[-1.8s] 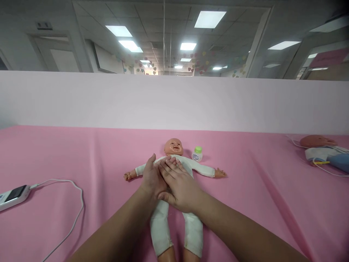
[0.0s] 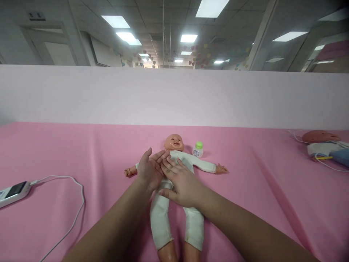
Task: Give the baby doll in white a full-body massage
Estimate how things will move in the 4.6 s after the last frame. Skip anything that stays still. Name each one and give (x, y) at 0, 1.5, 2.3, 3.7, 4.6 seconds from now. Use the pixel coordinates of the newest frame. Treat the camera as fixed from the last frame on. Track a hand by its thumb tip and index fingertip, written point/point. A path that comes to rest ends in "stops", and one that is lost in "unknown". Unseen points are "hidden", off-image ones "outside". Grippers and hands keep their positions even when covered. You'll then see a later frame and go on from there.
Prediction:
left hand: (152, 149)/(166, 150) (151, 157)/(157, 156) (170, 178)/(171, 164) (168, 162)/(163, 153) (167, 163)/(163, 154)
right hand: (157, 194)/(159, 164) (188, 174)/(184, 164) (181, 194)/(170, 184) (188, 170)/(184, 162) (185, 160)/(183, 154)

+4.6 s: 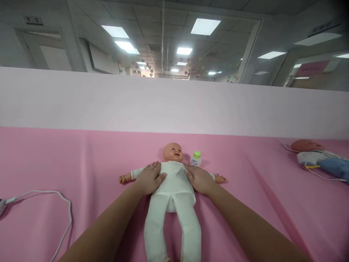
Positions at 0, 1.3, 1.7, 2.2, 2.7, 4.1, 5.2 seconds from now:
left hand: (166, 174)/(161, 164) (165, 169)/(163, 162) (166, 171)/(165, 162) (163, 172)/(163, 161) (188, 197)/(197, 186) (166, 170)/(167, 163) (130, 180)/(125, 183)
right hand: (185, 170)/(182, 164) (183, 181)/(174, 170) (173, 184)/(164, 178) (183, 170)/(181, 165) (183, 171)/(180, 167) (179, 174)/(177, 163) (220, 185)/(222, 184)

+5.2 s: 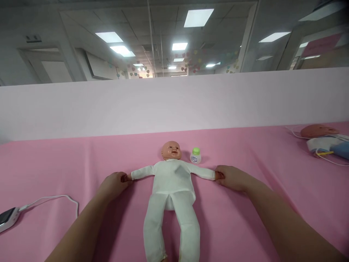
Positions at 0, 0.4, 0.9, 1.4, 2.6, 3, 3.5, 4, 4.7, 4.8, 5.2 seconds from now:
left hand: (130, 182)/(126, 185) (132, 175)/(128, 169) (131, 172)/(129, 171) (129, 169)/(129, 171) (131, 171)/(131, 171) (135, 172)/(134, 170) (132, 170)/(132, 175) (135, 174)/(134, 170) (133, 173)/(133, 170) (134, 175)/(133, 170) (134, 172)/(134, 173)
right hand: (221, 181)/(222, 180) (218, 179)/(218, 177) (217, 166)/(215, 163) (214, 162)/(213, 165) (213, 163)/(215, 169) (215, 170)/(212, 166) (214, 165)/(213, 168) (216, 170)/(212, 166) (214, 167)/(213, 169) (215, 168)/(212, 168) (213, 172)/(214, 172)

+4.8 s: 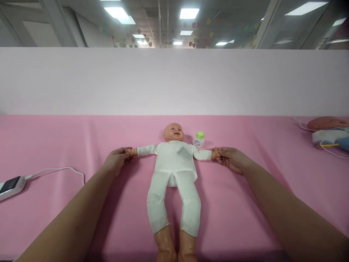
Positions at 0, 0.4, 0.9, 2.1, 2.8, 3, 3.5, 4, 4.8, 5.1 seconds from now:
left hand: (135, 153)/(134, 149) (135, 151)/(135, 152) (132, 152)/(131, 149) (135, 152)/(134, 149) (134, 151)/(134, 151) (135, 153)/(134, 150) (134, 150)/(130, 158) unknown
right hand: (217, 152)/(213, 152) (215, 155)/(216, 155) (216, 149)/(215, 151) (218, 153)/(215, 150) (218, 149)/(216, 152) (218, 151)/(215, 150) (212, 152)/(214, 154) (214, 146)/(211, 148) (204, 147)/(205, 139) (188, 162)/(179, 158)

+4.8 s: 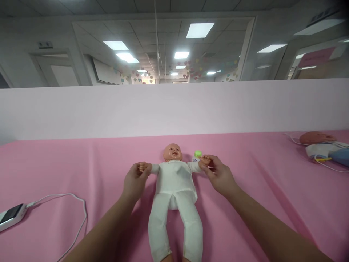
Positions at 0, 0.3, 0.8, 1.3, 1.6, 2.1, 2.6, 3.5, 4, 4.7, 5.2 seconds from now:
left hand: (149, 167)/(147, 166) (167, 180)/(169, 175) (168, 188)/(174, 180) (158, 173)/(159, 168) (143, 166)/(142, 170) (144, 167)/(141, 168) (163, 182)/(168, 176) (139, 171)/(140, 171) (149, 168)/(148, 166) (162, 179)/(165, 169) (143, 167)/(142, 170)
right hand: (203, 166)/(204, 158) (189, 182)/(180, 178) (191, 184)/(182, 183) (193, 177)/(187, 170) (207, 163)/(212, 157) (208, 166)/(214, 158) (192, 184)/(182, 180) (208, 166)/(213, 165) (208, 163)/(219, 152) (194, 174)/(190, 165) (210, 165)/(214, 161)

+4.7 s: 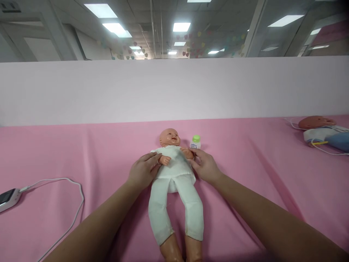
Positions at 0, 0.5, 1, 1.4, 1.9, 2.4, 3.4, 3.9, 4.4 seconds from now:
left hand: (158, 164)/(161, 154) (138, 153)/(137, 155) (140, 153)/(138, 154) (159, 163)/(160, 155) (159, 163)/(159, 156) (136, 154)/(135, 154) (161, 168)/(165, 160) (139, 151)/(137, 153) (137, 152)/(136, 153)
right hand: (190, 159)/(187, 150) (207, 149)/(211, 145) unknown

